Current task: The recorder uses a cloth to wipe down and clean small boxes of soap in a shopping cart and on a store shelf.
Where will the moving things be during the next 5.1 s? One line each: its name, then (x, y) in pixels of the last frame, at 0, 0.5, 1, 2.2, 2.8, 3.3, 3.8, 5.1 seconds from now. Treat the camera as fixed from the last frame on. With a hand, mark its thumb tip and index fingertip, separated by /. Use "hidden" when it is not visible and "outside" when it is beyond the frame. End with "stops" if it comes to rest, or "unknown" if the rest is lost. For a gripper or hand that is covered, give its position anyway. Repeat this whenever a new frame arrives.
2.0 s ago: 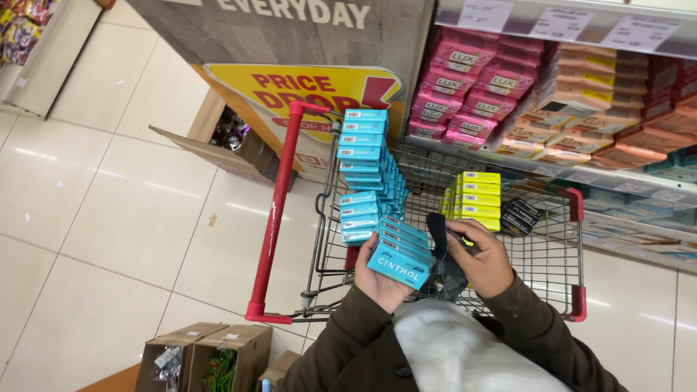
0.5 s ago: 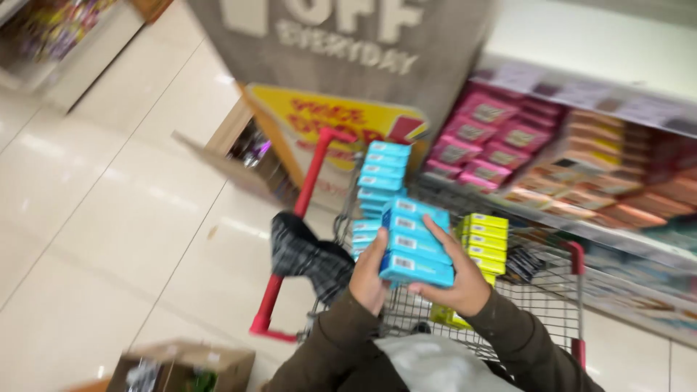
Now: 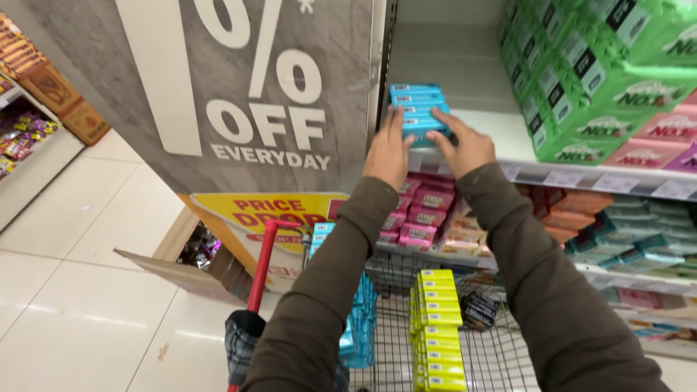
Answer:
blue Cinthol soap multipack: hidden hidden hidden (343, 338) (312, 387) (338, 369) (382, 365) (394, 368)
dark plaid cloth: (243, 343) (243, 343) (243, 343) (243, 343) (267, 337) (350, 313) (408, 325) (401, 292)
left hand: (409, 136)/(399, 106) (389, 147)/(394, 115) (381, 164)/(380, 134) (340, 342)/(324, 329) outside/(310, 364) (298, 364)/(329, 340) (375, 351)/(375, 330) (396, 362)/(395, 328)
right hand: (423, 141)/(435, 107) (419, 144)/(434, 117) (425, 169)/(456, 129) (349, 361)/(356, 329) (316, 353)/(317, 349) (425, 320)/(393, 306) (424, 340)/(411, 319) (405, 338)/(403, 313)

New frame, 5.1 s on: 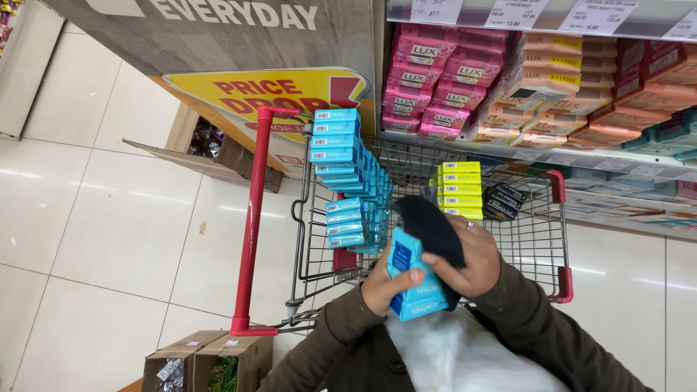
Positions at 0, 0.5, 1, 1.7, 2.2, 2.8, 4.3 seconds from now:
blue Cinthol soap multipack: (415, 274) (405, 241) (387, 225) (404, 241) (376, 246) (367, 241) (383, 238)
dark plaid cloth: (433, 234) (449, 248) (429, 234) (443, 243) (416, 252) (405, 260) (476, 237)
left hand: (417, 276)/(418, 236) (375, 226)/(405, 222) (380, 227)/(392, 219) (387, 239)/(398, 218) (362, 227)/(402, 221) (336, 223)/(379, 208) (362, 231)/(379, 219)
right hand: (430, 253)/(429, 224) (456, 245)/(435, 224) (406, 279)/(404, 254) (449, 270)/(429, 247) (399, 308)/(391, 262) (403, 284)/(399, 241) (542, 219)/(487, 199)

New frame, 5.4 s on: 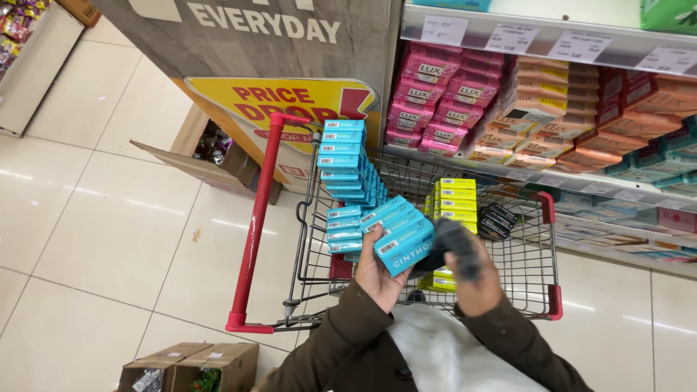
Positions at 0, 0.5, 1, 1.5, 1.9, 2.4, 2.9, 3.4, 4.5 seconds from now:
blue Cinthol soap multipack: (399, 234) (402, 230) (401, 249) (408, 259) (409, 257) (399, 255) (420, 262) (423, 278) (400, 242)
dark plaid cloth: (455, 248) (418, 273) (439, 270) (442, 263) (422, 272) (420, 267) (442, 291) (467, 237) (438, 264)
left hand: (377, 225)/(398, 217) (384, 228)/(397, 220) (381, 238)/(406, 235) (385, 243)/(418, 241) (393, 240)/(415, 240) (382, 245)/(413, 238) (425, 310)/(414, 222) (382, 254)/(421, 253) (382, 230)/(400, 218)
right hand: (453, 257)/(451, 230) (422, 286)/(407, 274) (440, 297)/(428, 261) (455, 279)/(443, 251) (431, 288)/(425, 266) (431, 284)/(425, 261) (472, 291)/(442, 281) (476, 241)/(459, 225) (448, 263)/(435, 258)

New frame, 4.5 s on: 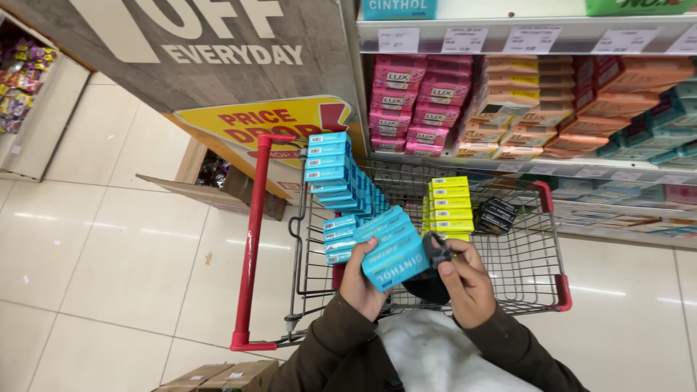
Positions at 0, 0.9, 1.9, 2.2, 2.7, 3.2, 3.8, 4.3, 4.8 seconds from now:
blue Cinthol soap multipack: (392, 248) (429, 253) (410, 272) (397, 254) (400, 262) (391, 245) (430, 248) (430, 238) (401, 84)
dark plaid cloth: (433, 267) (472, 252) (425, 245) (424, 267) (428, 231) (431, 259) (471, 235) (457, 251) (457, 251)
left hand: (372, 239)/(391, 224) (407, 255)/(425, 240) (397, 250)/(423, 249) (365, 233)/(407, 232) (379, 257)/(402, 243) (370, 236)/(398, 225) (410, 235)/(434, 234) (409, 218)/(433, 226) (386, 104)/(347, 39)
right hand: (442, 266)/(431, 261) (480, 251)/(478, 228) (424, 265)/(418, 240) (427, 280)/(423, 253) (432, 245)/(426, 222) (437, 261)/(434, 237) (468, 247)/(482, 223) (433, 275)/(436, 233) (405, 148)/(425, 87)

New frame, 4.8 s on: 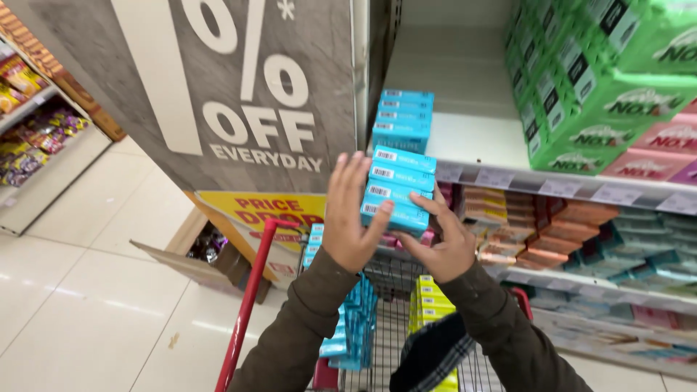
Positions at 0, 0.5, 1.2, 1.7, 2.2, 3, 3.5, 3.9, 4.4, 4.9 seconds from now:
blue Cinthol soap multipack: (402, 120) (402, 120) (402, 120) (410, 79) (410, 77) (407, 63) hidden hidden hidden hidden
blue Cinthol soap multipack: (399, 191) (411, 167) (413, 147) (417, 138) (419, 134) (403, 130) (403, 130) hidden hidden hidden
blue Cinthol soap multipack: (334, 332) (334, 332) (334, 332) (334, 332) (334, 332) (334, 332) (334, 332) (344, 333) (362, 344) (413, 370)
left hand: (387, 202)/(364, 159) (429, 151)/(411, 115) (419, 118)/(414, 98) (425, 112)/(421, 93) (420, 115)/(418, 93) (412, 164)/(420, 148) (340, 326)/(329, 310) (350, 349)/(329, 336) (358, 348)/(353, 351) (388, 357)/(416, 365)
right hand: (397, 236)/(413, 194) (394, 208)/(419, 176) (404, 175)/(424, 139) (408, 172)/(430, 126) (407, 170)/(428, 123) (414, 173)/(430, 119) (365, 327)/(369, 314) (363, 356)/(364, 346) (367, 386)/(371, 357) (453, 349)/(471, 347)

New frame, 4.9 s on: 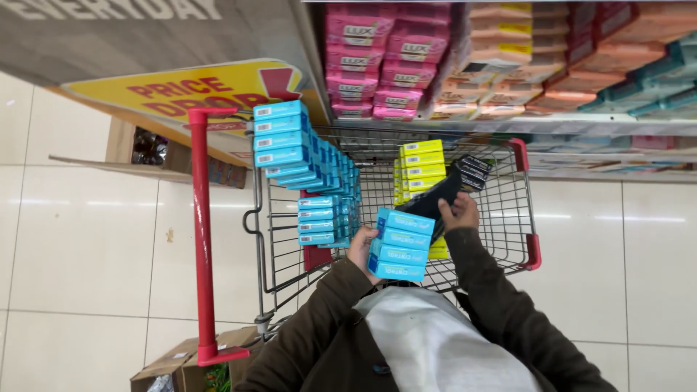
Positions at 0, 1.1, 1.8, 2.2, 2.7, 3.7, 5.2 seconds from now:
blue Cinthol soap multipack: (401, 246) (382, 245) (359, 222) (363, 225) (378, 251) (371, 282) (358, 244)
dark plaid cloth: (433, 205) (398, 227) (389, 261) (394, 223) (375, 225) (372, 255) (379, 255)
left hand: (375, 229)/(404, 229) (347, 218)/(391, 213) (339, 217)/(359, 201) (338, 212)/(363, 201) (348, 227)/(377, 220) (384, 274)/(383, 214) (336, 225)/(367, 217)
right hand: (441, 201)/(459, 194) (392, 237)/(398, 214) (406, 243)/(391, 229) (409, 240)/(403, 214) (392, 232)/(384, 210) (389, 255)/(377, 234) (384, 260)/(377, 236)

